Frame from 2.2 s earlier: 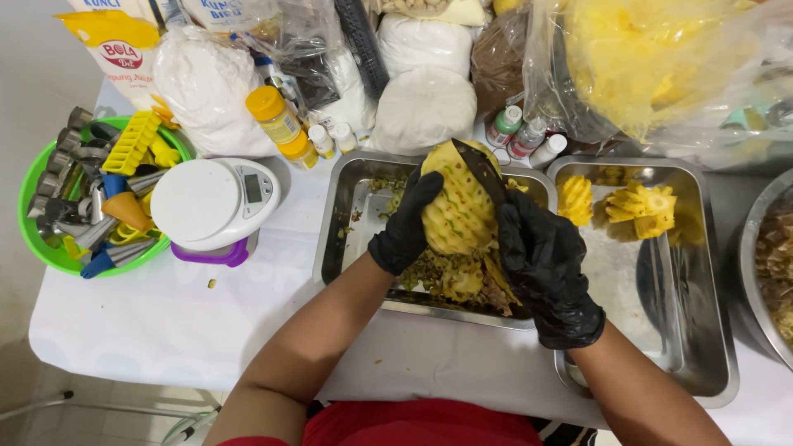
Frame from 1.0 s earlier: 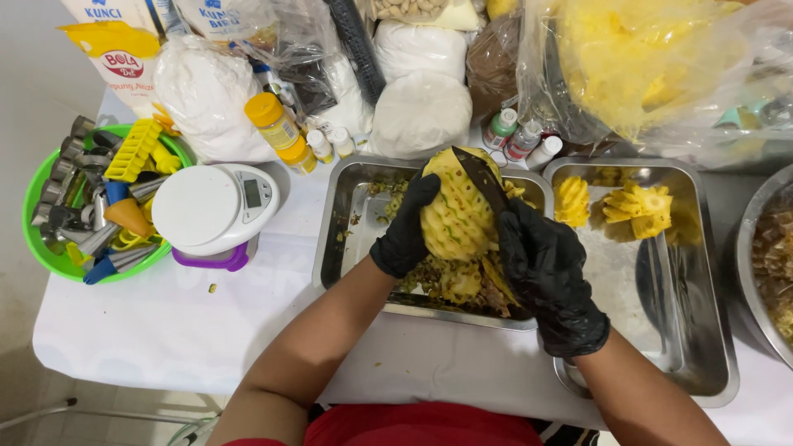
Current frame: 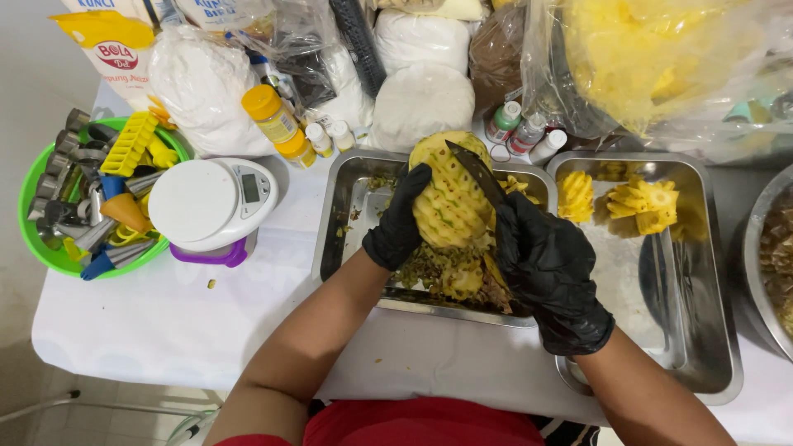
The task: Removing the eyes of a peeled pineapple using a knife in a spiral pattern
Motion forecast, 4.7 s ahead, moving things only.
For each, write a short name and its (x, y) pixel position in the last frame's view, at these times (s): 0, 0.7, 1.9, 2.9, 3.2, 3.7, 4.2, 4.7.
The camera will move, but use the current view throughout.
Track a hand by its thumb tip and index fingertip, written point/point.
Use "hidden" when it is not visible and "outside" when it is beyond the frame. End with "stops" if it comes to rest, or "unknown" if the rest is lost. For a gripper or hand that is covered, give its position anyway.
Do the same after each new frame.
dark-bladed knife: (483, 178) (483, 172) (503, 172) (476, 177) (477, 170) (483, 161) (513, 171) (477, 182)
left hand: (419, 194)/(422, 172) (444, 150)/(469, 159) (438, 157)/(445, 139) (449, 168)/(438, 132) (457, 169)/(439, 129) (457, 165)/(437, 132) (450, 162)/(437, 133) (440, 164)/(440, 137)
right hand: (516, 228)/(523, 201) (501, 240)/(526, 192) (493, 218)/(520, 193) (487, 218)/(506, 188) (488, 216)/(508, 183) (494, 211)/(516, 172) (509, 204)/(532, 162) (489, 207)/(503, 162)

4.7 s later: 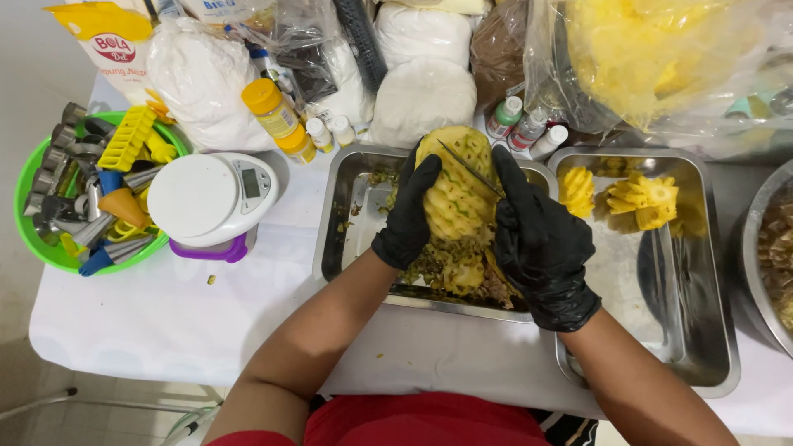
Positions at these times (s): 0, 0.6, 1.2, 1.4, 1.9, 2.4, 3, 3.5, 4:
dark-bladed knife: (480, 176) (472, 172) (472, 165) (477, 170) (475, 169) (479, 164) (495, 172) (493, 174) (491, 168)
left hand: (442, 158)/(441, 131) (425, 149)/(466, 142) (439, 137)/(461, 139) (438, 139)/(461, 142) (440, 150)/(459, 145) (441, 139)/(462, 143) (411, 161)/(431, 161) (431, 145)/(463, 148) (444, 145)/(470, 149)
right hand: (491, 201)/(506, 156) (501, 196)/(496, 155) (503, 199)/(501, 154) (506, 206)/(510, 161) (507, 218)/(518, 175) (506, 221)/(512, 181) (523, 214)/(530, 187) (518, 222)/(522, 192) (516, 219)/(519, 190)

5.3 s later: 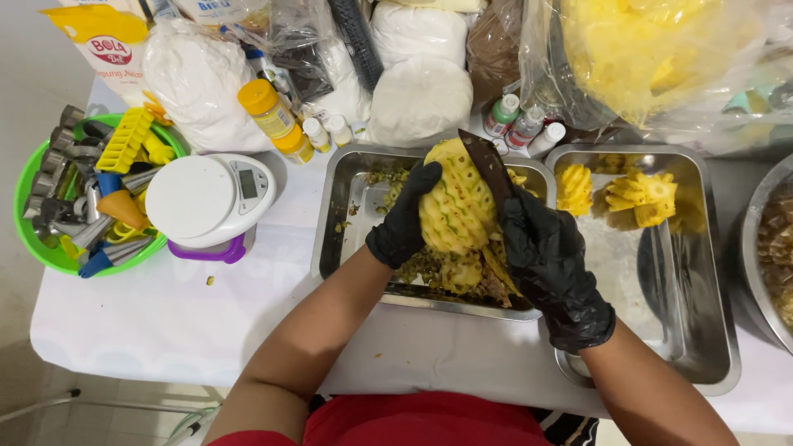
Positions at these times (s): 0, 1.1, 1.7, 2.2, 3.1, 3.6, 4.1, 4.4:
peeled pineapple: (457, 196) (453, 190) (454, 189) (460, 189) (448, 185) (446, 180) (449, 184) (455, 181)
dark-bladed knife: (491, 170) (487, 170) (491, 165) (521, 159) (467, 187) (466, 180) (463, 173) (475, 165)
left hand: (443, 156)/(474, 152) (434, 158)/(477, 154) (433, 149)/(467, 153) (441, 147)/(466, 145) (419, 160)/(465, 150) (415, 153)/(461, 144) (435, 156)/(449, 143) (446, 155)/(448, 130)
right hand: (516, 229)/(513, 200) (512, 230)/(507, 202) (540, 220)/(520, 194) (536, 216)/(532, 177) (493, 211)/(492, 177) (499, 205)/(493, 166) (488, 206)/(493, 174) (499, 203)/(517, 172)

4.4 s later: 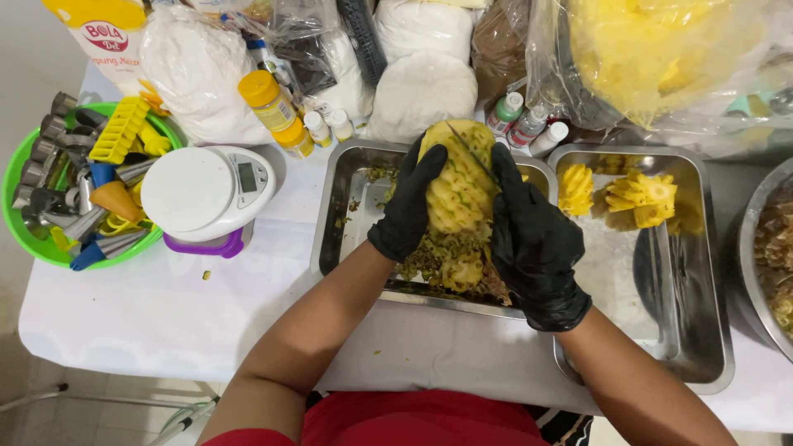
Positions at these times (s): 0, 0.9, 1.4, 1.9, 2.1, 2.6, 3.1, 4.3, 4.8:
dark-bladed knife: (478, 160) (531, 162) (565, 167) (486, 185) (482, 206) (510, 159) (489, 167) (487, 165) (484, 163)
left hand: (450, 148)/(452, 124) (487, 183)/(472, 139) (465, 154)/(461, 125) (463, 156)/(463, 129) (475, 159)/(476, 136) (431, 142)/(471, 141) (418, 138)/(447, 144) (445, 135)/(475, 143) (436, 131)/(475, 143)
right hand: (501, 199)/(520, 167) (482, 193)/(505, 169) (497, 193)/(515, 183) (473, 209)/(489, 170) (480, 215)/(495, 176) (513, 199)/(520, 184) (508, 203)/(527, 176) (505, 211)/(518, 179) (497, 198)/(506, 162)

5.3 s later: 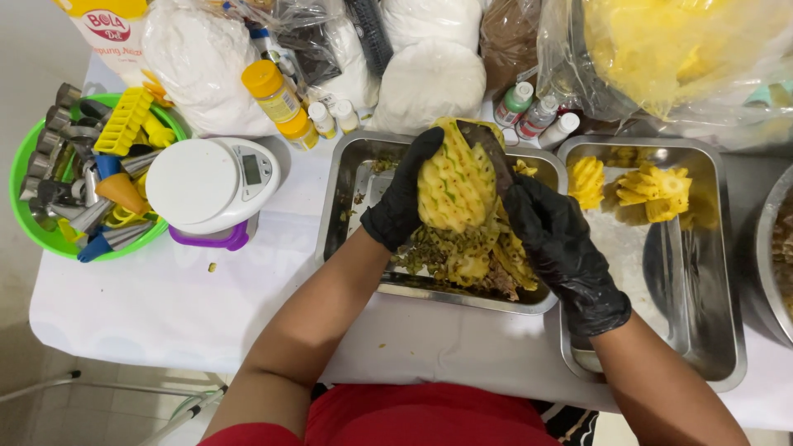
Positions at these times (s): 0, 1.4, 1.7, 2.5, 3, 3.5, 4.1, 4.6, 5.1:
peeled pineapple: (456, 176) (451, 164) (455, 169) (458, 171) (458, 171) (451, 168) (439, 167) (446, 160) (434, 140)
dark-bladed knife: (492, 155) (472, 154) (473, 158) (475, 161) (476, 160) (523, 157) (556, 200) (550, 191) (554, 160)
left hand: (439, 132)/(480, 139) (419, 133)/(465, 128) (416, 135)/(462, 125) (421, 127)/(467, 141) (425, 137)/(468, 132) (409, 137)/(460, 125) (397, 131)/(429, 127) (399, 114)/(450, 114) (405, 116)/(455, 118)
right hand: (525, 213)/(514, 185) (499, 192)/(511, 183) (493, 197)/(510, 164) (498, 205)/(509, 180) (504, 174)/(506, 189) (510, 211)/(539, 172) (535, 234)/(567, 185) (532, 223)/(575, 187) (514, 197)/(564, 162)

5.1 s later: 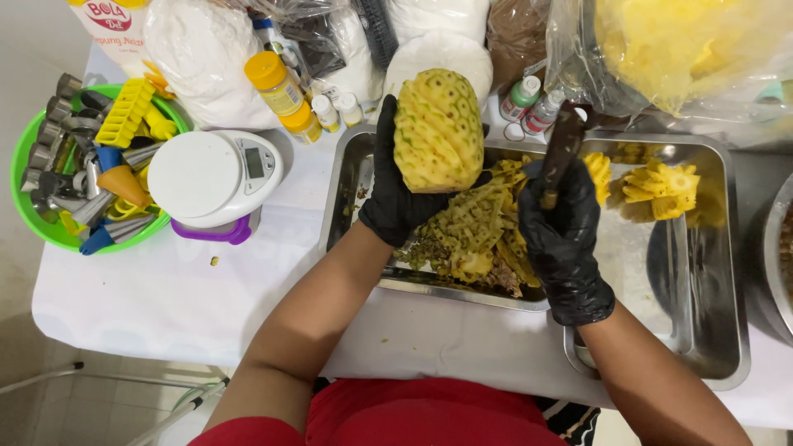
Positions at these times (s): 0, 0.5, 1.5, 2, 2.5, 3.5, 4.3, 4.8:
peeled pineapple: (439, 133) (468, 158) (457, 148) (455, 148) (454, 146) (465, 159) (447, 144) (448, 144)
dark-bladed knife: (560, 155) (512, 198) (536, 139) (523, 141) (484, 150) (471, 147) (467, 156) (475, 161)
left hand: (409, 108)/(460, 111) (427, 108)/(476, 114) (424, 106)/(476, 109) (425, 100)/(463, 102) (427, 104)/(454, 103) (450, 116)/(459, 100) (411, 97)/(449, 97) (404, 118)/(426, 110)
right hand: (519, 192)/(570, 156) (465, 212)/(524, 164) (542, 169)/(537, 158) (532, 171)/(531, 156) (532, 190)/(536, 170) (527, 195)/(533, 167) (526, 194)/(525, 161) (528, 192)/(519, 158)

